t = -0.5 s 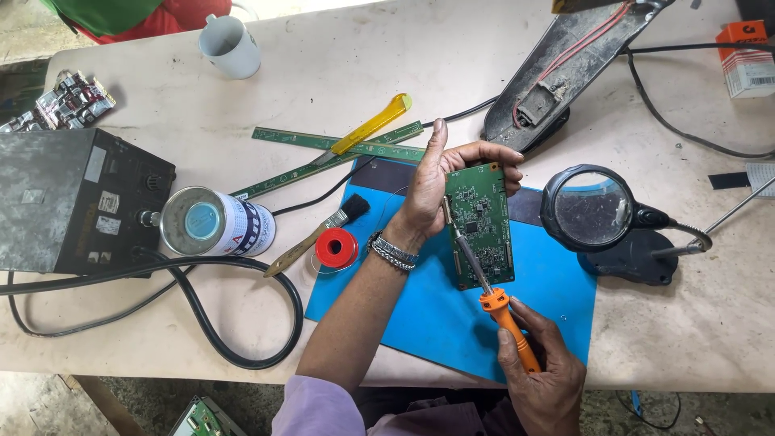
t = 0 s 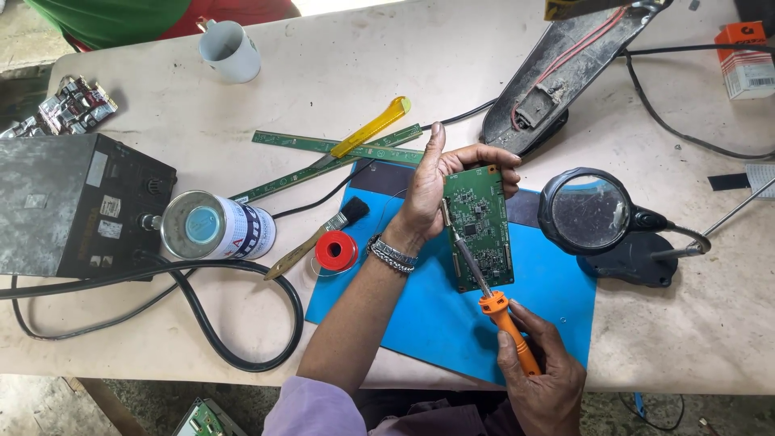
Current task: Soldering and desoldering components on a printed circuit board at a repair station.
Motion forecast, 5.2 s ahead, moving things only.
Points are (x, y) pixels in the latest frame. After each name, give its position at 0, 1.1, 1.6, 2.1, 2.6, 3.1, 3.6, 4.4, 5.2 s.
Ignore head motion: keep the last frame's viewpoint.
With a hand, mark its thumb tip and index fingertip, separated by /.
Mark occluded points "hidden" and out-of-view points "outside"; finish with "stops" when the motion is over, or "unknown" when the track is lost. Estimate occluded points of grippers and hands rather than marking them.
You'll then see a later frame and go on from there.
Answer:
green rectangular circuit board: (478, 228) (506, 261) (496, 268) stops
orange-handled soldering iron: (498, 310) hidden (655, 421) (566, 360) (546, 322) (547, 324) (548, 343) (529, 335) (538, 336)
small round dark tin: hidden (383, 251) (383, 253) (443, 249) (462, 244) (466, 250) (469, 265) (424, 244) (408, 236)
left hand: (436, 124)/(513, 160) (513, 180)/(522, 184) (400, 273)/(386, 230) (455, 260)/(451, 217) (467, 260)/(469, 219) (467, 265)/(472, 226) (468, 278)/(468, 238) (439, 260)/(423, 225) (426, 249)/(405, 214)

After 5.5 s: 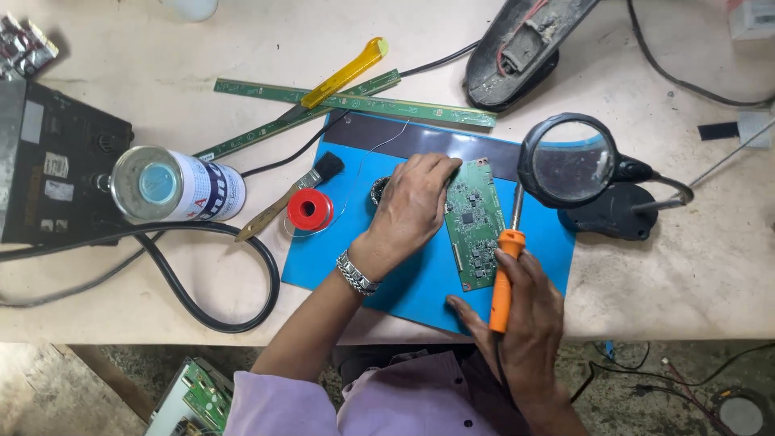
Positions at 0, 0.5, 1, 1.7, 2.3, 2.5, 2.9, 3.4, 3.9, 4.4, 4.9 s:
green rectangular circuit board: (473, 224) (462, 238) (449, 222) (465, 202) (462, 203) (462, 202) stops
orange-handled soldering iron: (509, 257) (525, 275) (537, 316) (476, 291) stops
left hand: (440, 186)/(458, 160) (387, 158)/(393, 130) (394, 123)/(467, 149) (414, 98)/(497, 132) (414, 97)/(497, 132) (414, 97)/(496, 132) (412, 96)/(494, 131) stops
right hand: (456, 298)/(502, 257) (463, 311)/(526, 276) (499, 356)/(529, 326) (477, 326)/(491, 298) (476, 325)/(489, 300) stops

